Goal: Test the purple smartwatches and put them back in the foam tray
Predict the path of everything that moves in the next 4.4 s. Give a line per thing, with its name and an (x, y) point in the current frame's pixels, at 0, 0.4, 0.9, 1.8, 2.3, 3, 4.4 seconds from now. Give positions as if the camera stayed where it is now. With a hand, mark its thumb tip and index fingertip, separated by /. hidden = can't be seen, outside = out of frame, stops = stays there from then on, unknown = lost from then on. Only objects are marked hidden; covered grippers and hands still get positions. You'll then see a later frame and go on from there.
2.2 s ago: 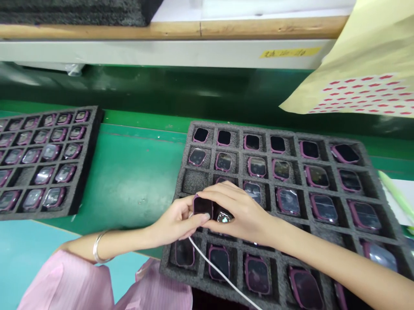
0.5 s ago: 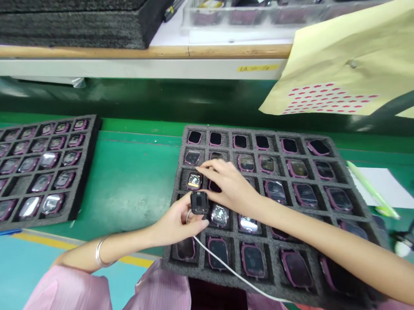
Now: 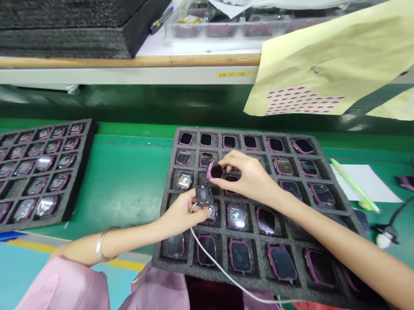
black charging dock with white cable: (204, 195) (207, 202) (207, 207) (206, 198) (229, 195) (226, 208) (229, 213)
purple smartwatch: (215, 171) (211, 194) (211, 201) (219, 177) (212, 185) stops
purple smartwatch: (232, 180) (232, 180) (232, 180) (232, 180) (238, 186) (234, 201) (240, 206)
left hand: (216, 210)/(211, 200) (222, 202)/(217, 199) (219, 204)/(215, 204) (216, 205)/(214, 197) (241, 207)/(235, 199) (242, 210)/(236, 204) (243, 211)/(238, 211)
right hand: (211, 181)/(216, 173) (214, 205)/(209, 191) (213, 207)/(210, 190) (214, 189)/(215, 174) (235, 192)/(235, 180) (235, 210)/(230, 194) (234, 215)/(231, 197)

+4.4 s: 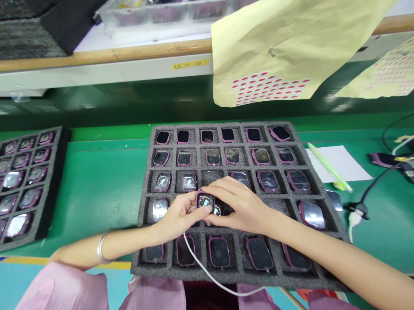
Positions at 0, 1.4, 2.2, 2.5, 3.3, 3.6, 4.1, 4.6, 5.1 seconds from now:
black charging dock with white cable: (201, 209) (200, 196) (215, 207) (217, 214) (210, 229) (210, 229) (210, 229) (209, 230) (209, 238)
purple smartwatch: (205, 202) (216, 184) (205, 202) stops
purple smartwatch: (239, 179) hidden (237, 200) (241, 215) (218, 224) (218, 224) (218, 222) (217, 225) (220, 242)
left hand: (213, 206)/(211, 206) (214, 210)/(211, 194) (226, 225)/(223, 214) (234, 254)/(226, 221) (228, 232)/(228, 225) (228, 234)/(226, 227) (228, 232)/(224, 226) (226, 233)/(223, 232) (225, 254)/(221, 249)
right hand: (205, 211)/(202, 193) (219, 194)/(215, 175) (240, 207)/(233, 194) (237, 229)/(229, 207) (216, 234)/(214, 213) (216, 234)/(214, 214) (215, 232)/(215, 214) (219, 243)/(213, 212) (233, 252)/(218, 230)

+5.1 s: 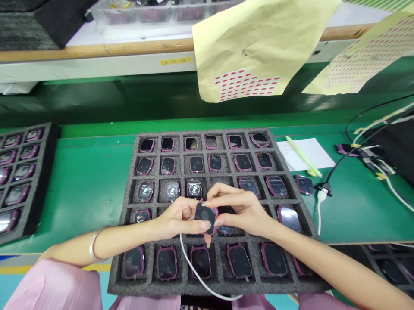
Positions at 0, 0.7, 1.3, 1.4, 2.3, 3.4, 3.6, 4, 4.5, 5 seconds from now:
purple smartwatch: (206, 216) (205, 203) (204, 203) (203, 203) (204, 201) (204, 202) stops
left hand: (210, 226)/(208, 226) (214, 211)/(212, 208) (213, 210)/(210, 210) (212, 210)/(209, 211) (213, 207)/(209, 208) (211, 207)/(209, 209) (211, 207)/(211, 208) (211, 209)/(212, 208) (211, 209)/(211, 212) (212, 210)/(210, 214)
right hand: (216, 223)/(204, 206) (207, 213)/(201, 192) (204, 215)/(201, 192) (204, 215)/(201, 192) (204, 213)/(202, 191) (204, 213)/(200, 191) (203, 214)/(200, 192) (203, 214)/(201, 193) (202, 219)/(201, 194) (202, 220)/(201, 195)

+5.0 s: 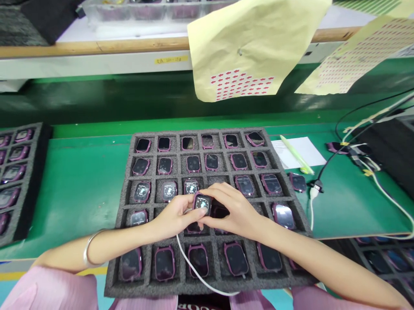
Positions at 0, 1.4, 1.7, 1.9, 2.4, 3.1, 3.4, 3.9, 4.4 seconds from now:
black charging dock with white cable: (195, 209) (188, 179) (182, 178) (187, 185) (191, 186) (194, 186) (198, 192) (193, 206) (193, 208)
purple smartwatch: (202, 204) (204, 192) (203, 191) (205, 200) (208, 214) (213, 200) (209, 195) (200, 201) (199, 203)
left hand: (209, 209)/(207, 212) (205, 198)/(200, 180) (199, 194)/(193, 182) (203, 204)/(196, 190) (208, 219)/(198, 191) (211, 221)/(203, 194) (213, 220)/(209, 200) (210, 208)/(205, 208) (209, 208)/(204, 209)
right hand: (199, 219)/(198, 194) (207, 199)/(201, 180) (209, 195)/(201, 182) (212, 203)/(201, 189) (218, 234)/(200, 204) (224, 195)/(207, 195) (209, 205)/(204, 185) (204, 207)/(195, 191) (200, 214)/(195, 192)

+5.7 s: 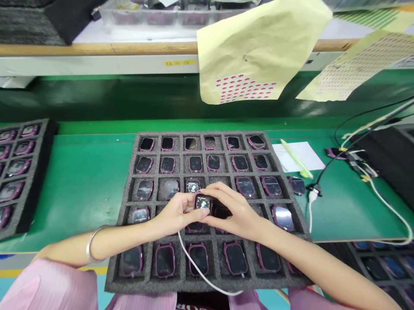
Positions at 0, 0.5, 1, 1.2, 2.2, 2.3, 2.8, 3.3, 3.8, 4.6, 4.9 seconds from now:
left hand: (212, 210)/(208, 211) (211, 212)/(207, 213) (210, 215)/(206, 216) (211, 215)/(207, 216) (212, 211)/(212, 216) (211, 209)/(213, 215) (204, 193)/(210, 207) (211, 211)/(210, 212) (214, 210)/(212, 211) (216, 216)/(215, 213) (215, 216)/(210, 218)
right hand: (202, 218)/(200, 193) (202, 221)/(201, 196) (202, 225)/(202, 197) (204, 228)/(202, 197) (213, 215)/(202, 193) (212, 210)/(202, 191) (208, 196)/(201, 187) (211, 213)/(200, 193) (208, 212)/(201, 191) (208, 216)/(204, 198) (208, 216)/(204, 199)

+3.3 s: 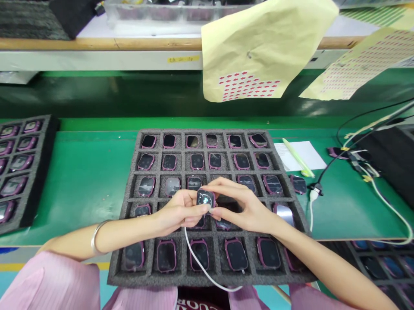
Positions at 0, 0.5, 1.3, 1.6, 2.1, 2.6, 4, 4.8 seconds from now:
black charging dock with white cable: (199, 206) (201, 205) (201, 209) (202, 210) (201, 211) (203, 212) (201, 211) (220, 202)
purple smartwatch: (206, 200) (207, 200) (207, 204) (207, 206) (207, 209) (207, 207) (205, 206) (305, 175)
left hand: (213, 207)/(212, 208) (216, 206)/(214, 207) (218, 212)/(217, 210) (217, 212)/(211, 215) (217, 215)/(214, 215) (213, 214)/(211, 220) (216, 215)/(215, 211) (229, 218)/(228, 210)
right hand: (213, 209)/(202, 189) (210, 208)/(204, 187) (210, 212)/(206, 195) (210, 213)/(206, 195) (210, 216)/(207, 199) (219, 211)/(207, 194) (207, 219)/(206, 196) (300, 184)/(296, 171)

